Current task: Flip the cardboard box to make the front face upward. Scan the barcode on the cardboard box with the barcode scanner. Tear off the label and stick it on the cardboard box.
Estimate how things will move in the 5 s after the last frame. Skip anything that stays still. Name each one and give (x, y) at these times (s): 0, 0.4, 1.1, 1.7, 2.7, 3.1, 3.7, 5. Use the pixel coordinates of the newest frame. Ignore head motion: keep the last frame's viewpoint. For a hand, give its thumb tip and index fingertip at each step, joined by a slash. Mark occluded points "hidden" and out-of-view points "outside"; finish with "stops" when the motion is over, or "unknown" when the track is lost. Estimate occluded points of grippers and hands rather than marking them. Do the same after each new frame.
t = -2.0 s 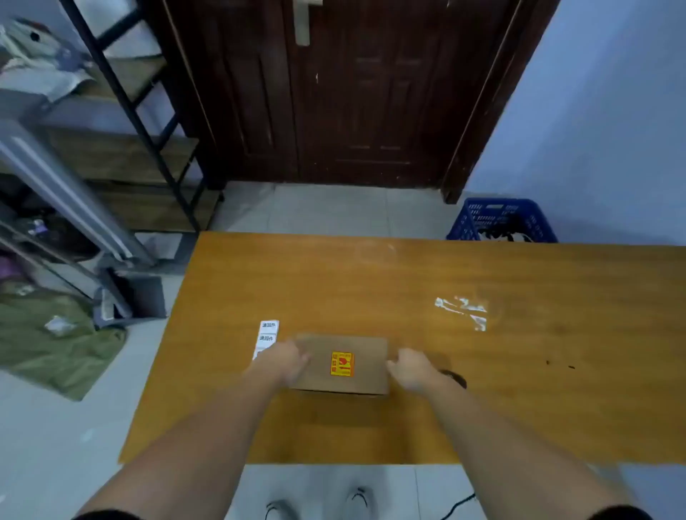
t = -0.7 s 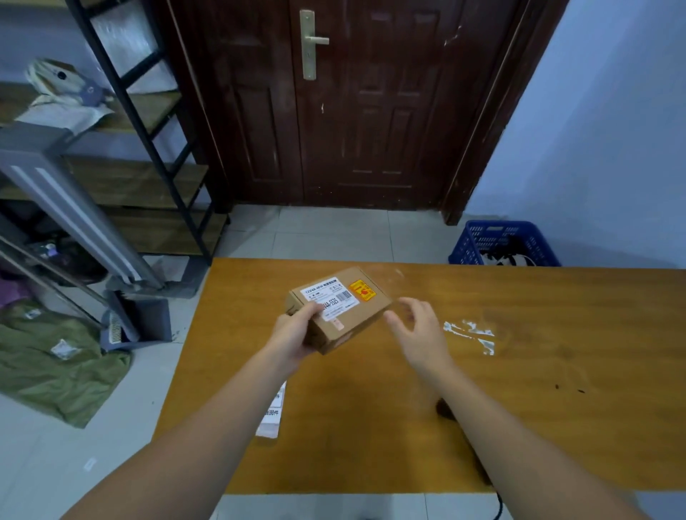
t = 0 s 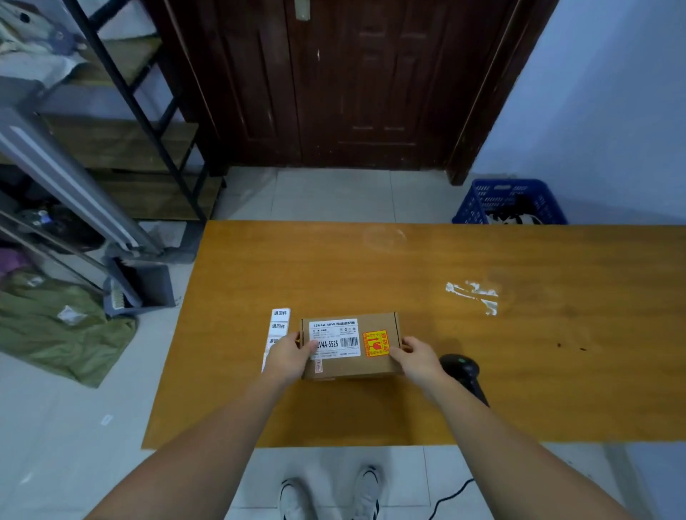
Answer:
cardboard box: (352, 345) (355, 364) (360, 365) stops
black barcode scanner: (466, 374) (466, 374) (474, 391) (436, 373) (415, 371) (471, 383) stops
white strip of labels: (275, 337) (275, 337) (275, 337) (275, 337) (275, 337) (275, 337) (275, 337) (253, 353)
left hand: (315, 338)/(307, 335) (322, 357)/(309, 353) (303, 362)/(291, 358) (319, 377)/(301, 380) (322, 381)/(300, 383) (322, 381)/(301, 377) (322, 380)/(301, 378) (258, 378)/(259, 358)
right hand: (390, 346)/(396, 339) (392, 365)/(398, 360) (452, 392)/(478, 380) (423, 367)/(429, 376) (403, 373)/(413, 385) (461, 385)/(473, 402) (456, 389)/(470, 402) (277, 386)/(277, 375)

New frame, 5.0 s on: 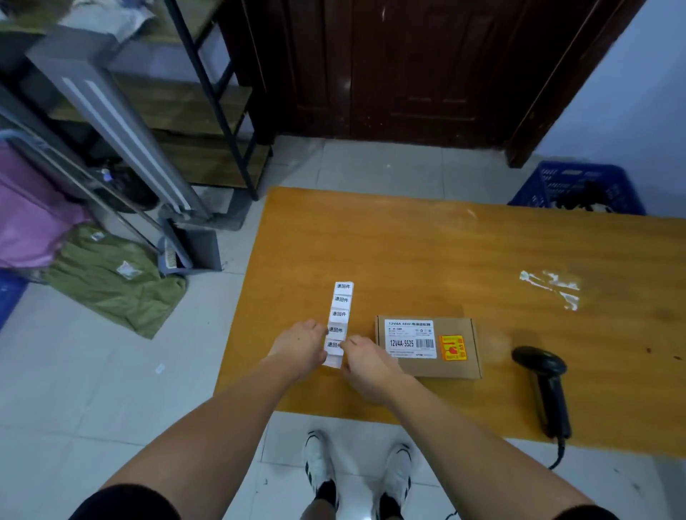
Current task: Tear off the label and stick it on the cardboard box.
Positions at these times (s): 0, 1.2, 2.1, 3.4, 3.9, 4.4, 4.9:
small white label: (334, 346) (373, 321) (453, 328) (456, 326) stops
left hand: (324, 348)/(324, 329) (362, 312)/(355, 331) (451, 323)/(443, 335) (448, 313)/(435, 330) (448, 326)/(434, 332) (413, 321)/(379, 333) (402, 341)/(368, 346)
right hand: (347, 359)/(344, 348) (384, 329)/(386, 331) (461, 326)/(463, 330) (465, 315)/(470, 315) (466, 328)/(469, 316) (469, 335)/(484, 328) (457, 344)/(474, 345)

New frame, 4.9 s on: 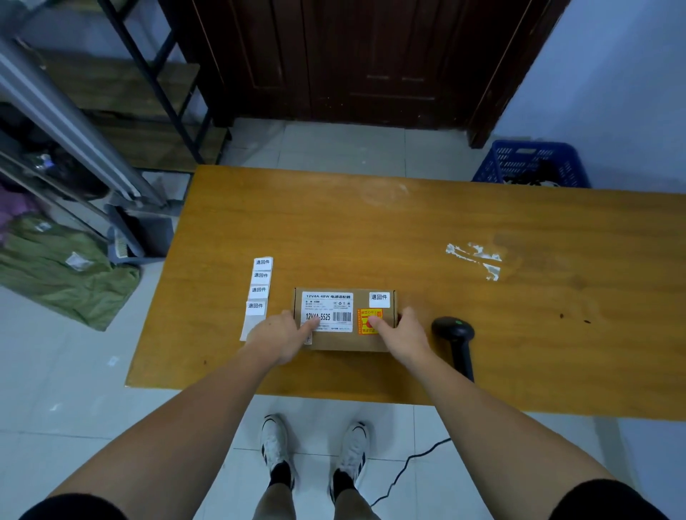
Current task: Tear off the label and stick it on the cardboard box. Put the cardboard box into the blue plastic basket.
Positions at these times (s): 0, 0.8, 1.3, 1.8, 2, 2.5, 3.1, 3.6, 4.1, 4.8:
cardboard box: (345, 319) (158, 80) outside hidden hidden hidden outside outside outside outside
small white label: (379, 299) (251, 18) outside hidden hidden hidden hidden hidden hidden outside
left hand: (316, 316)/(288, 323) (92, 51)/(112, 75) outside unknown
right hand: (370, 316)/(392, 317) (243, 51)/(261, 87) outside unknown

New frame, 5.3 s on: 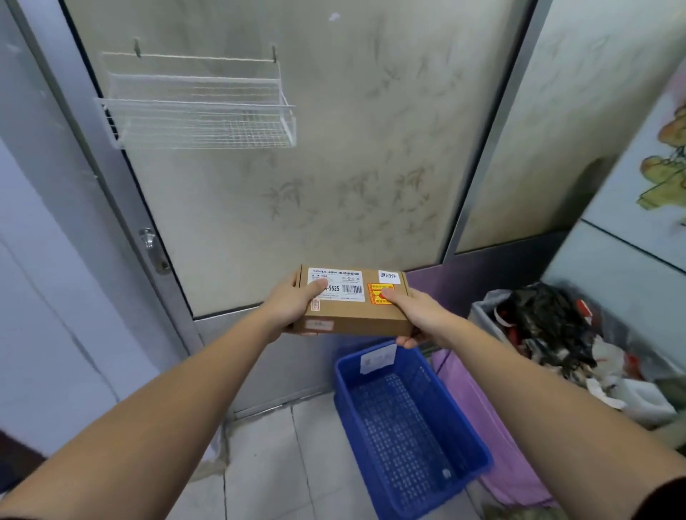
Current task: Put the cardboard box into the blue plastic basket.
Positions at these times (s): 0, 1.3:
cardboard box: (353, 299) (430, 297)
small white label: (389, 277) (455, 299)
left hand: (327, 280)/(324, 281) (421, 281)/(421, 284)
right hand: (382, 288)/(384, 296) (444, 299)/(454, 310)

